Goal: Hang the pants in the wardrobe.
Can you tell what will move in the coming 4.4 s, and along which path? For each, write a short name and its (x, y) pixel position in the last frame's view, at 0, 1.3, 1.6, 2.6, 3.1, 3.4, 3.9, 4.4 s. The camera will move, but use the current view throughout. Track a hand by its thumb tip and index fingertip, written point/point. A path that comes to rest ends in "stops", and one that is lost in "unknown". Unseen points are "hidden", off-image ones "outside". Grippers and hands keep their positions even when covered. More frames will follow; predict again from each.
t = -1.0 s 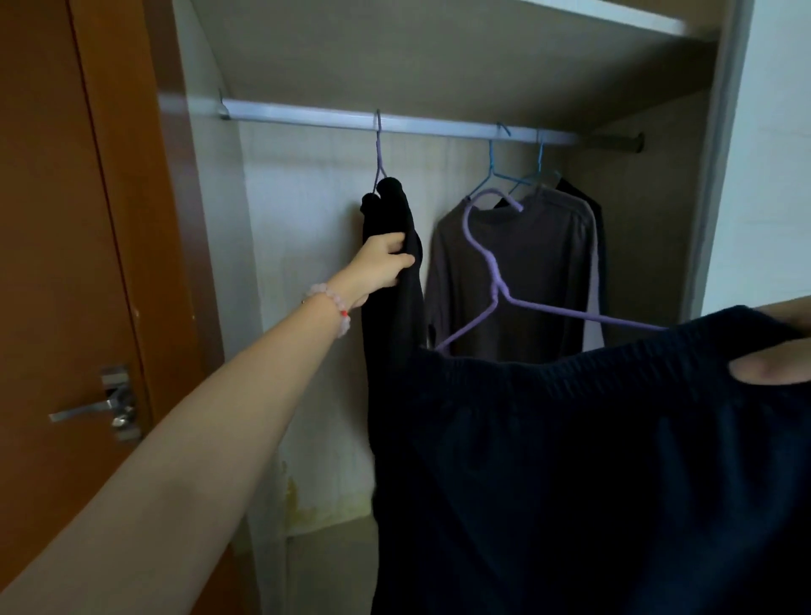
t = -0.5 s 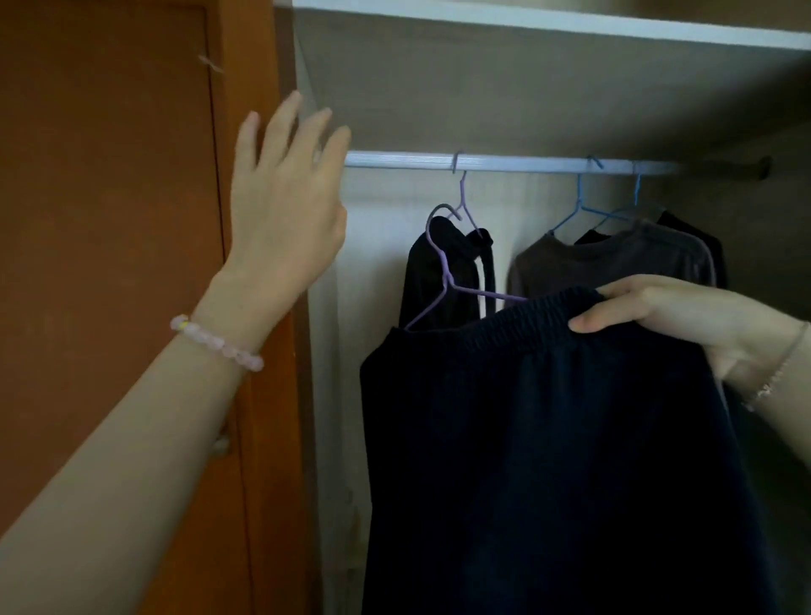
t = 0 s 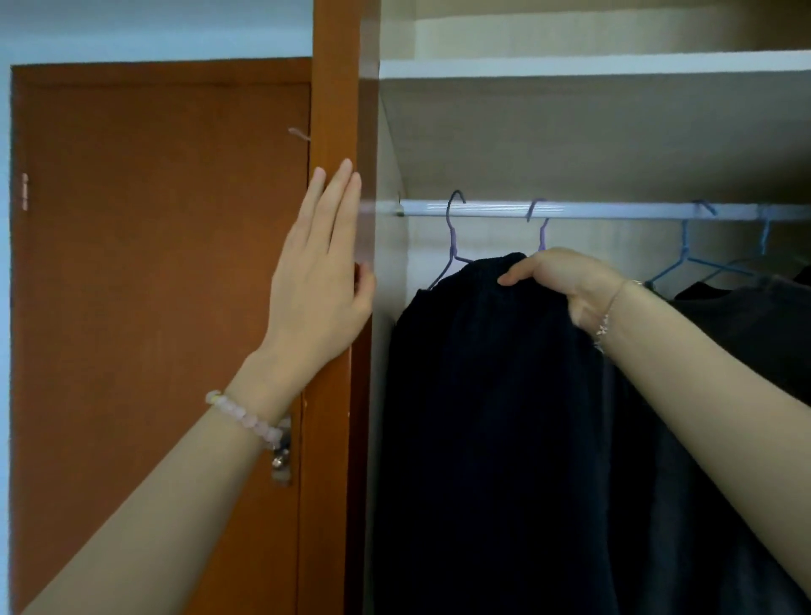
navy pants on purple hanger: (494, 437) (462, 393) (454, 403) (450, 390) (452, 386) (458, 384) (645, 356) (645, 356)
black pants with white drawstring: (630, 469) (630, 469) (630, 469) (590, 396) (552, 388) (563, 395) (636, 366) (636, 366)
gray T-shirt on blue hanger: (741, 368) (741, 368) (741, 368) (741, 368) (741, 368) (741, 368) (741, 368) outside
black T-shirt on blue hanger: (703, 292) (703, 292) (703, 292) (703, 292) (703, 292) (703, 292) (703, 292) outside
left hand: (356, 255)/(347, 172) (359, 261)/(348, 183) (430, 288)/(433, 226) (452, 297)/(454, 282) (440, 292)/(453, 272) (438, 295)/(443, 264) (515, 286)/(504, 246) outside/(773, 281)
right hand: (501, 286)/(498, 288) (457, 263)/(461, 261) (499, 243)/(484, 263) (608, 303)/(584, 289) (560, 299)/(541, 296) (576, 297)/(563, 296) (680, 281)/(674, 270) outside

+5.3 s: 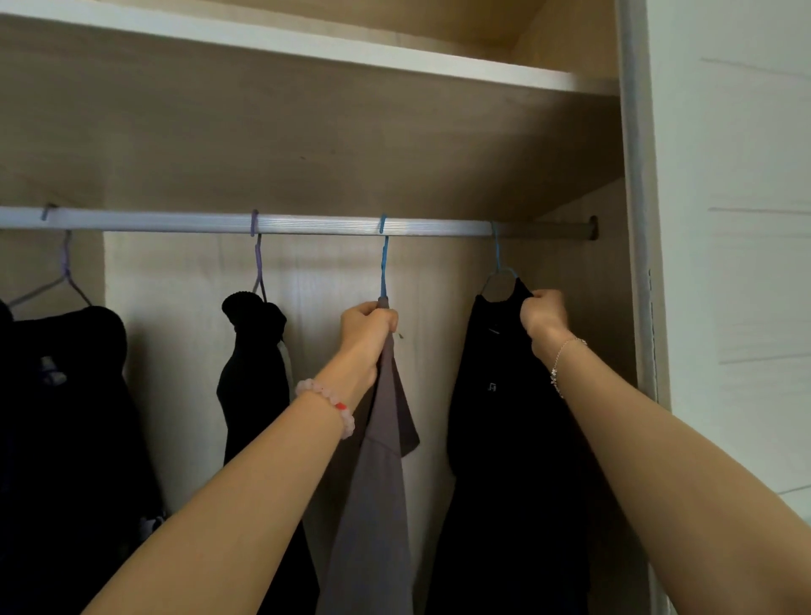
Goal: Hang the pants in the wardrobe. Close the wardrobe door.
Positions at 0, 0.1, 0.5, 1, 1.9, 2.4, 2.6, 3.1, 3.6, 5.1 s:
gray T-shirt on blue hanger: (376, 469) (378, 466) (411, 463) (428, 459) (406, 481) (406, 481) (406, 481) (406, 481) (406, 481) hidden
black T-shirt on blue hanger: (509, 450) (523, 448) (551, 447) (526, 442) (522, 453) (522, 453) (522, 453) (522, 453) hidden hidden
white sliding wardrobe door: (732, 304) (732, 304) (732, 304) (732, 304) (732, 304) outside outside outside (552, 542) outside
left hand: (393, 331)/(402, 317) (394, 330)/(401, 317) (412, 325)/(417, 317) (416, 317)/(413, 308) (502, 554)/(522, 487) outside/(676, 578) outside outside outside outside
right hand: (535, 309)/(524, 300) (539, 305)/(533, 297) (531, 305)/(520, 295) (518, 305)/(507, 300) (586, 439)/(574, 420) (717, 536)/(726, 458) (718, 544)/(727, 468) (681, 567)/(696, 488) outside/(493, 527) outside

